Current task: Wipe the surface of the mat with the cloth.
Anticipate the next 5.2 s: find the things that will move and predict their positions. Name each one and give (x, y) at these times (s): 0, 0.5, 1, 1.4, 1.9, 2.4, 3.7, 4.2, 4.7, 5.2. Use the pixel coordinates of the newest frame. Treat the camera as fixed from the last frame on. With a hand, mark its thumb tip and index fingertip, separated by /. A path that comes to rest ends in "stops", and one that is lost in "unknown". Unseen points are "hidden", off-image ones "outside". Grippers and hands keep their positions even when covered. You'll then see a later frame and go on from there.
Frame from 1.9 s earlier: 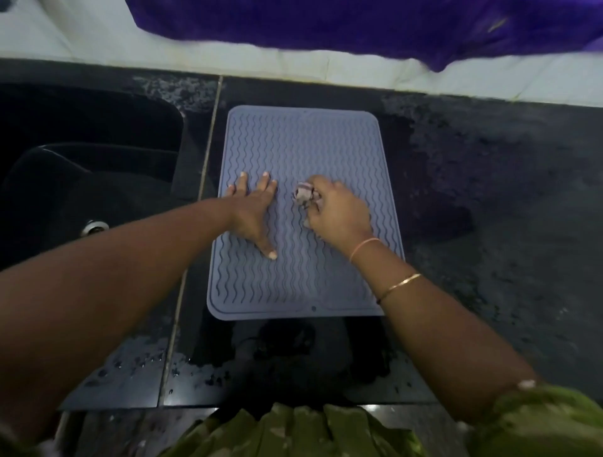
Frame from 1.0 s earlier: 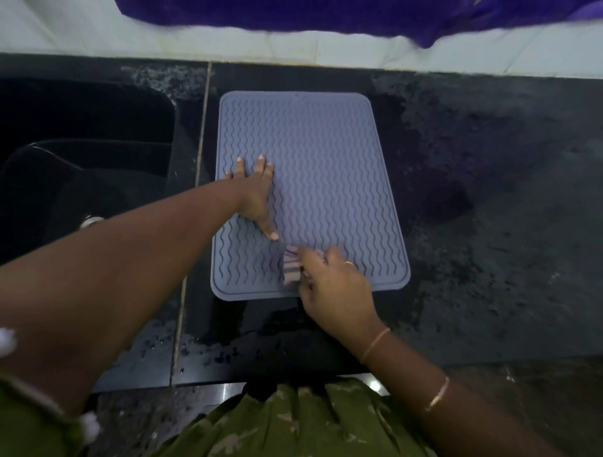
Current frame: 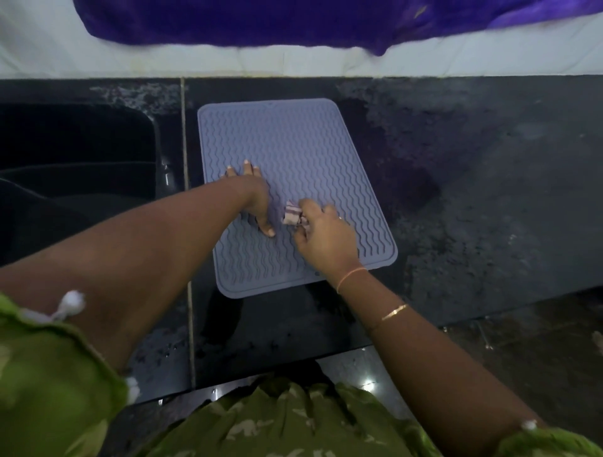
beige checked cloth: (294, 215) (327, 205) (304, 155) (279, 123) (313, 165) (278, 114) (306, 239) (310, 225) (300, 187) (316, 266)
left hand: (272, 235)/(254, 166) (270, 235)/(278, 159) (288, 204)/(271, 149) (284, 211)/(268, 147) (285, 211)/(269, 145) (285, 209)/(269, 144) (285, 211)/(264, 154) (284, 212)/(266, 166) (286, 209)/(273, 182) (287, 211)/(263, 165)
right hand: (298, 227)/(300, 208) (319, 193)/(324, 183) (302, 129)/(322, 111) (290, 128)/(281, 108) (301, 178)/(296, 163) (290, 121)/(281, 102) (330, 256)/(321, 236) (324, 251)/(316, 225) (316, 196)/(311, 181) (328, 291)/(326, 263)

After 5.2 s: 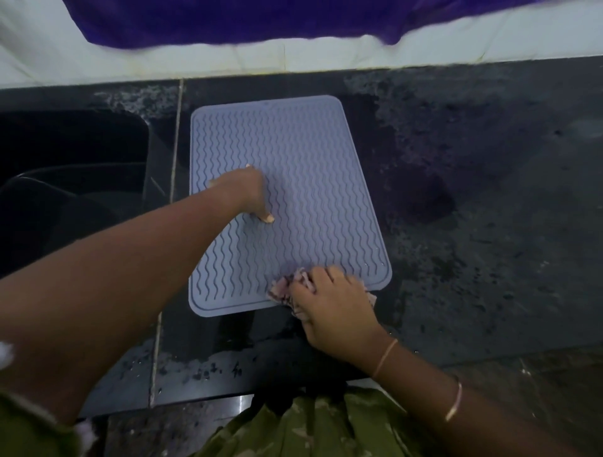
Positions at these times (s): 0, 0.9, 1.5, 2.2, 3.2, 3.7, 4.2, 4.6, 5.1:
beige checked cloth: (290, 287) (283, 180) (291, 220) (326, 121) (285, 119) (290, 107) (305, 184) (293, 122) (308, 198)
left hand: (272, 222)/(253, 171) (272, 223)/(257, 185) (271, 222)/(252, 180) (282, 206)/(279, 192) (292, 199)/(271, 136) stops
right hand: (302, 316)/(300, 286) (294, 186)/(295, 168) (295, 231)/(300, 216) (322, 132)/(338, 110) (299, 127)/(288, 113) (308, 105)/(300, 90) (313, 213)/(313, 192) (304, 121)/(305, 114) (316, 204)/(319, 195)

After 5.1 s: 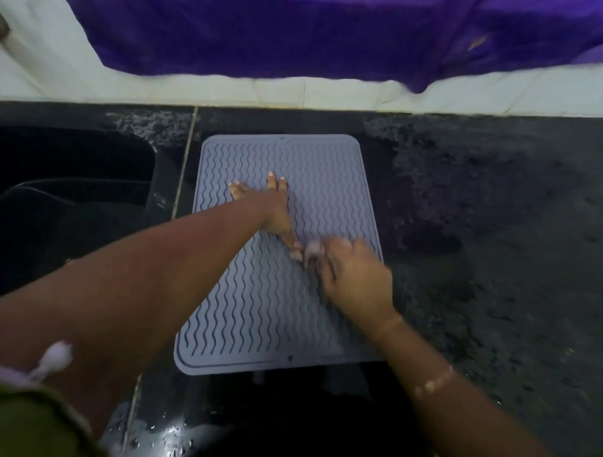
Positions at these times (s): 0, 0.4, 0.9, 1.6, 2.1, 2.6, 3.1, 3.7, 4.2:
beige checked cloth: (315, 253) (310, 254) (315, 229) (313, 266) (318, 323) (341, 137) (316, 129) (325, 144) (324, 196)
left hand: (297, 245)/(280, 174) (302, 243)/(286, 191) (301, 257)/(294, 203) (298, 259)/(294, 200) (300, 261)/(292, 206) (311, 239)/(294, 170) (311, 240)/(296, 169) (309, 240)/(297, 169) (311, 241)/(307, 178)
right hand: (323, 260)/(327, 250) (317, 271)/(320, 257) (325, 231)/(331, 223) (326, 269)/(331, 260) (325, 348)/(325, 321) (350, 146)/(358, 122) (326, 137)/(329, 123) (336, 150)/(339, 133) (334, 211)/(332, 196)

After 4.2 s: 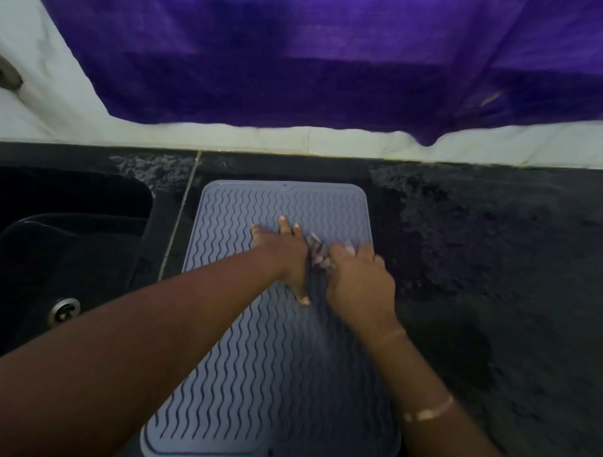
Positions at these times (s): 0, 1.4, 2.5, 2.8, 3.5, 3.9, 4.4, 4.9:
beige checked cloth: (323, 253) (323, 311) (335, 352) (353, 380) (341, 185) (350, 209) (341, 179) (344, 174)
left hand: (307, 303)/(307, 229) (311, 285)/(285, 239) (309, 289)/(289, 242) (308, 296)/(292, 246) (307, 297)/(321, 215) stops
right hand: (333, 271)/(332, 253) (340, 342)/(337, 319) (338, 363)/(344, 340) (357, 388)/(360, 362) (344, 189)/(357, 181) (350, 208)/(362, 203) (337, 190)/(351, 179) (343, 182)/(354, 177)

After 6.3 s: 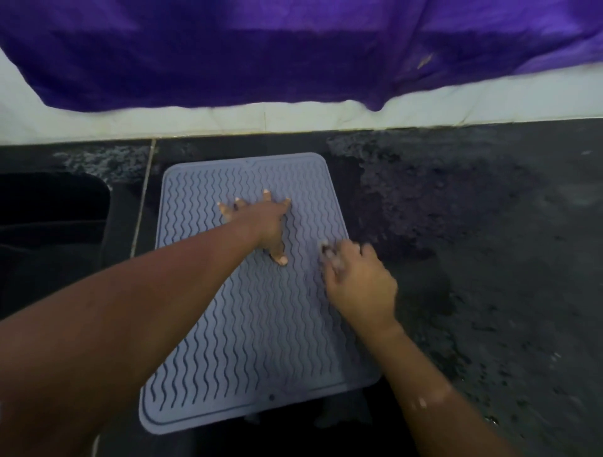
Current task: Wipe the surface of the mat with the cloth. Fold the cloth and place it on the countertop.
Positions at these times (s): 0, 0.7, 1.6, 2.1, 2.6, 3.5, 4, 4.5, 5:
beige checked cloth: (332, 255) (336, 266) (317, 221) (309, 257) (336, 341) (300, 359) (279, 351) (249, 288) (320, 291)
left hand: (285, 263)/(285, 197) (302, 310)/(291, 226) (300, 308)/(289, 224) (302, 304)/(287, 238) (299, 301)/(280, 258) (295, 359)/(328, 332) (294, 334)/(272, 300) (257, 312)/(226, 257) (276, 317)/(219, 223)
right hand: (327, 260)/(339, 254) (331, 270)/(344, 259) (318, 231)/(328, 220) (317, 273)/(319, 249) (339, 378)/(339, 342) (335, 353)/(338, 323) (291, 358)/(307, 361) (315, 294)/(323, 301) (362, 286)/(308, 257)

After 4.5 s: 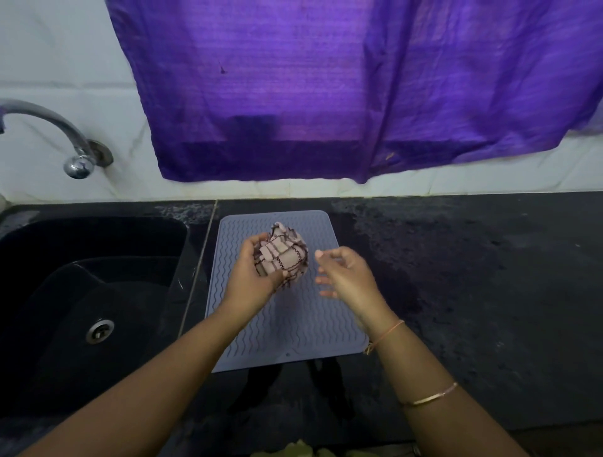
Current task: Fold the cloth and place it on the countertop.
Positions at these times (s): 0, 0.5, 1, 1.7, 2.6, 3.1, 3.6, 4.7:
beige checked cloth: (281, 254) (317, 249) (310, 247) (269, 252) (300, 240) (303, 237) (281, 259) (363, 267)
left hand: (284, 270)/(271, 235) (295, 252)/(271, 216) (290, 240)/(300, 248) (255, 229)/(283, 210) (290, 227)/(297, 217) (307, 256)/(307, 233) (289, 235)/(278, 228) (353, 258)/(340, 240)
right hand: (314, 251)/(319, 258) (337, 246)/(312, 237) (337, 241)/(306, 234) (330, 227)/(323, 201) (313, 192)/(305, 185) (313, 193)/(303, 186) (298, 244)/(304, 236) (370, 254)/(384, 249)

